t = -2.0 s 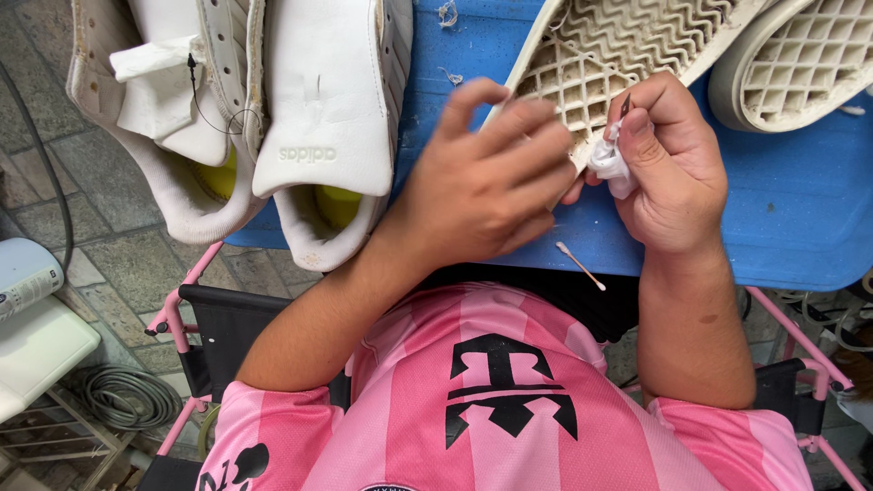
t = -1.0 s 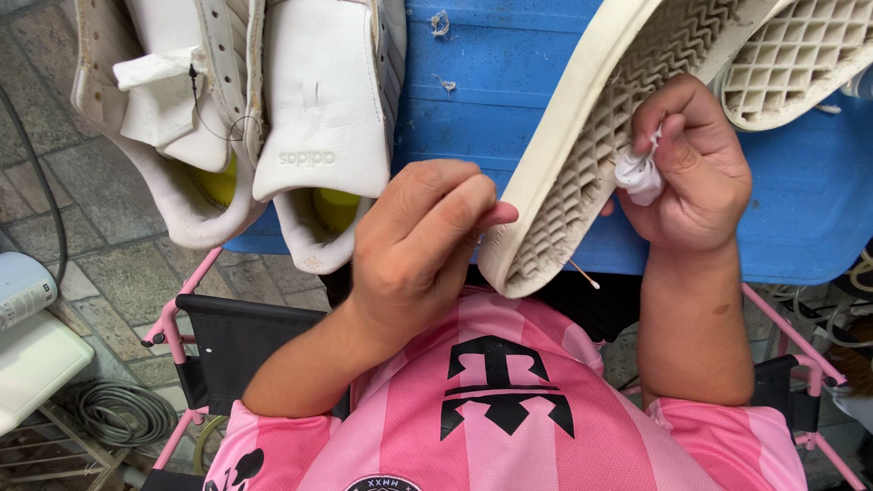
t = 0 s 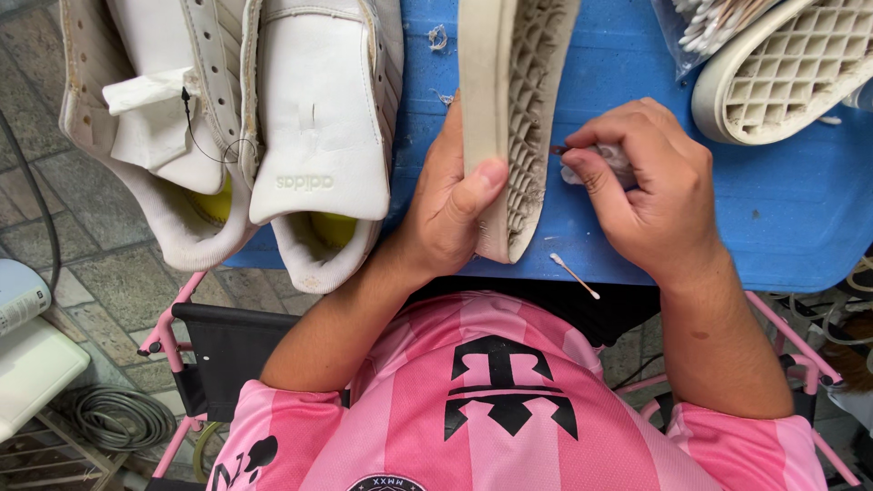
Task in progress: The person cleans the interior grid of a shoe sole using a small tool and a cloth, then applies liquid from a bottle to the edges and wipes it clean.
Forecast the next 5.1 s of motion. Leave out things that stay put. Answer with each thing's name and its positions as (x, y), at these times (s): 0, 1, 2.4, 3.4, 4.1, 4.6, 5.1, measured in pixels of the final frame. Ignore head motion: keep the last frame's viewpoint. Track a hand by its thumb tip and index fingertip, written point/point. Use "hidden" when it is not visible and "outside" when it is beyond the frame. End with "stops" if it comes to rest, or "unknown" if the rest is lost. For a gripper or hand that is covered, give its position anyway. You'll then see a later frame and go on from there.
small metal blade: (561, 150) (544, 150) (541, 160) (539, 165) (540, 166) (539, 186) (541, 177)
left hand: (495, 169)/(501, 84) (490, 140)/(496, 77) (491, 134)/(510, 93) (496, 137)/(510, 85) stops
right hand: (573, 149)/(588, 148) (550, 149)/(561, 143) (551, 163)/(559, 156) (552, 175)/(560, 164) (549, 170)/(562, 162) (546, 196)/(563, 190) (550, 185)/(565, 182)

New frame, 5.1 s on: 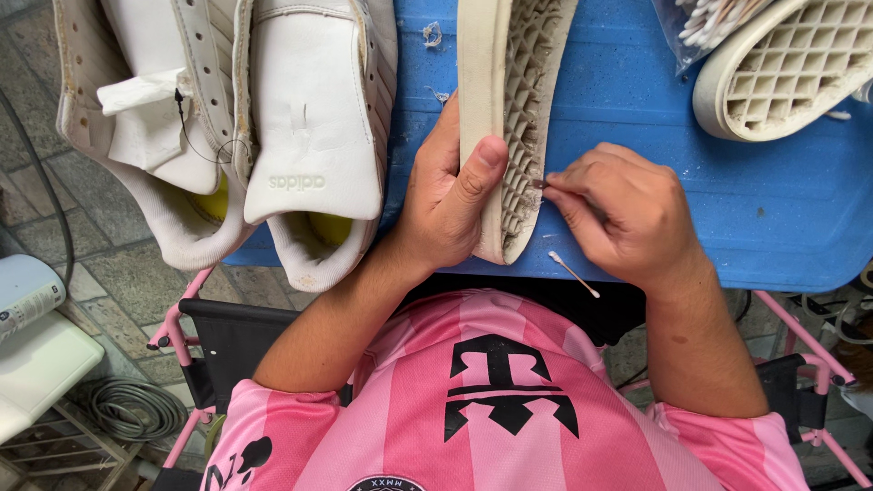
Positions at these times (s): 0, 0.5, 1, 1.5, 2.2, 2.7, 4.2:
small metal blade: (540, 183) (538, 209) (541, 194) (542, 193) (534, 211) (536, 211) (587, 144)
left hand: (492, 151)/(508, 98) (493, 146)/(510, 96) (493, 152)/(506, 93) (497, 153)/(506, 92) (495, 157)/(508, 98) (498, 160)/(505, 96) (552, 256)/(548, 232)
right hand: (549, 190)/(563, 188) (554, 220)/(573, 219) (552, 203)/(564, 200) (552, 203)/(569, 202) (546, 226)/(565, 222) (543, 225)/(576, 228) (552, 163)/(603, 145)

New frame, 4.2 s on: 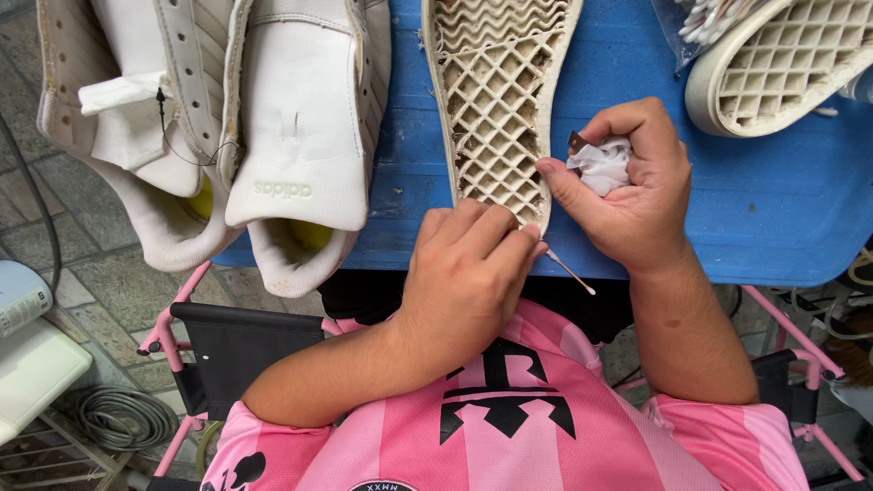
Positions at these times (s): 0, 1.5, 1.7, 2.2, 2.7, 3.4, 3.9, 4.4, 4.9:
cream rubber shoe sole: (498, 79) (500, 77) (500, 77) (497, 79) (494, 78) (498, 80) (497, 76) (512, 70) (532, 73)
small metal blade: (576, 142) (565, 139) (565, 139) (562, 143) (561, 140) (563, 145) (560, 148) (594, 129) (580, 145)
crumpled white cloth: (600, 165) (597, 159) (597, 159) (596, 161) (595, 159) (598, 164) (595, 166) (626, 153) (614, 163)
left hand: (543, 254)/(538, 230) (523, 209)/(542, 178) (536, 230)/(537, 201) (544, 222)/(544, 194) (508, 215)/(508, 187) (521, 237)/(521, 226) (499, 144)/(467, 163) (471, 172)/(464, 154) (502, 141)/(496, 117)
right hand: (541, 162)/(591, 143) (543, 157)/(584, 142) (541, 155)/(585, 141) (543, 158)/(580, 146) (546, 156)/(583, 149) (544, 161)/(584, 154) (544, 158)/(582, 157) (575, 142)/(612, 143) (561, 157)/(599, 150)

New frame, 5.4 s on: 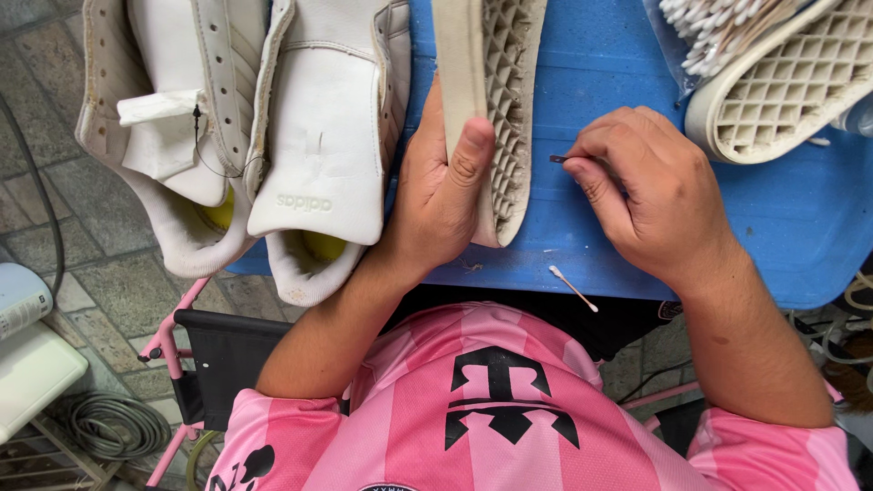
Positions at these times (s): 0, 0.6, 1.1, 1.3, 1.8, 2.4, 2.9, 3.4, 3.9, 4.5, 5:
cream rubber shoe sole: (491, 75) (487, 68) (493, 65) (490, 63) (491, 62) (493, 62) (489, 58) (489, 60) (486, 62) (481, 60) (476, 55)
small metal blade: (559, 158) (531, 141) (534, 154) (535, 148) (536, 151) (532, 161) (530, 166) (531, 165) (532, 168) (528, 187) (531, 172)
left hand: (481, 129)/(483, 67) (488, 134)/(485, 70) (500, 139)/(489, 69) (497, 135)/(494, 75) (495, 135)/(500, 84) (495, 134)/(491, 72) (490, 141)/(492, 80) (493, 142)/(492, 79) (489, 144)/(486, 83) (488, 145)/(488, 89) (483, 146)/(486, 94)
right hand: (568, 161)/(580, 156) (543, 145)/(553, 137) (545, 159)/(553, 150) (546, 149)/(556, 142) (545, 155)/(555, 147) (544, 167)/(551, 157) (542, 173)/(546, 161) (540, 171)/(552, 163) (542, 175)/(553, 166) (547, 193)/(553, 184) (544, 178)/(553, 170)

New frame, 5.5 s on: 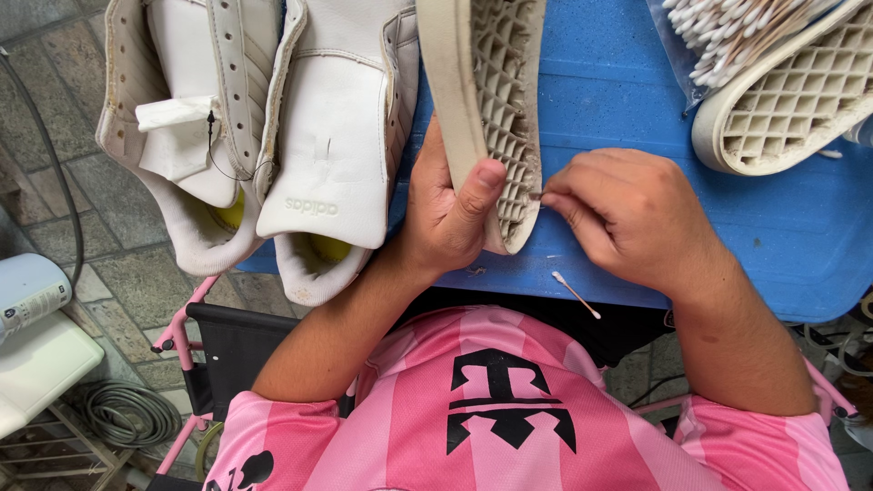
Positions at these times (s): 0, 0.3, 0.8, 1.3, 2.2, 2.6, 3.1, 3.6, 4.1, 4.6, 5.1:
cream rubber shoe sole: (483, 71) (484, 72) (482, 72) (473, 50) (465, 54) (485, 53) (485, 54) (486, 58) (490, 55) (455, 64) (467, 65)
small metal blade: (536, 196) (540, 192) (537, 197) (541, 170) (547, 165) (545, 180) (546, 185) (545, 186) (546, 186) (552, 181) (551, 197)
crumpled white cloth: hidden hidden (570, 228) (572, 217) (575, 196) (594, 200) (586, 208) (584, 217) (580, 217) (599, 205) (596, 221)
left hand: (494, 170)/(491, 109) (503, 195)/(500, 131) (499, 197)/(500, 118) (506, 227)/(507, 115) (508, 210)/(498, 132) (518, 225)/(507, 144) (515, 222)/(506, 131) (515, 233)/(508, 143) (520, 242)/(518, 163) (506, 220)/(496, 134) (519, 236)/(506, 135)
right hand: (550, 200)/(558, 195) (553, 198)/(563, 192) (549, 205)/(553, 196) (557, 173)/(561, 164) (563, 167)/(568, 158) (565, 187)/(563, 179) (565, 190)/(561, 177) (566, 193)/(561, 181) (565, 193)/(561, 181) (566, 187)/(569, 180) (567, 206)/(567, 196)

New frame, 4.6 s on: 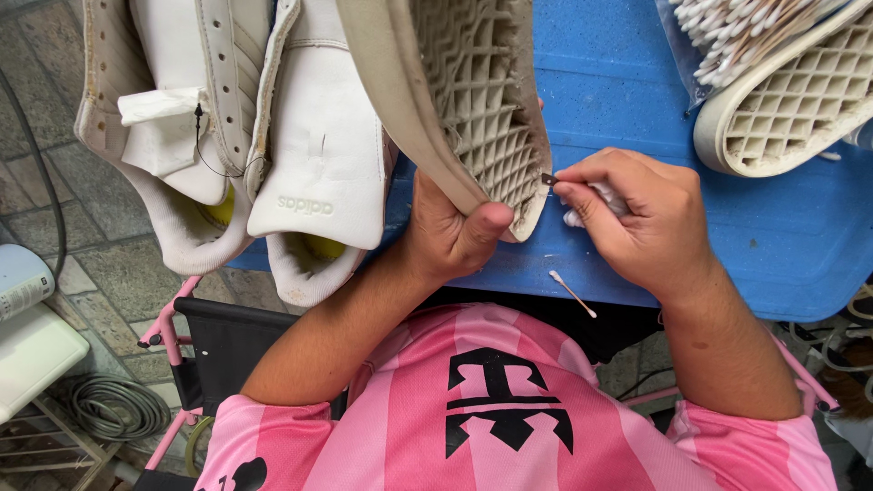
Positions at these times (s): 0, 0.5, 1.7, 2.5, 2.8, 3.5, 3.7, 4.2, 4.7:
cream rubber shoe sole: (450, 57) (463, 59) (421, 255) (404, 249) (430, 254) (405, 214) (404, 204) (417, 224) (418, 225)
small metal blade: (550, 179) (549, 195) (575, 186) (574, 173) (574, 186) (575, 170) (575, 181) (571, 185) (570, 196)
crumpled white cloth: (597, 203) (594, 219) (615, 202) (610, 196) (609, 207) (610, 189) (610, 198) (616, 201) (610, 210)
left hand: (503, 221)/(493, 130) (517, 237)/(503, 132) (554, 266)/(535, 155) (542, 268)/(543, 156) (555, 267)/(545, 152) (554, 266)/(544, 144) (552, 263)/(546, 151) (562, 270)/(552, 153) (548, 276)/(535, 159)
right hand: (565, 184)/(568, 177) (566, 204)/(565, 194) (590, 185)/(600, 183) (588, 170)/(602, 175) (589, 187)/(597, 183) (586, 173)/(600, 169) (585, 184)/(598, 178) (585, 188)/(598, 180) (585, 200)/(591, 193)

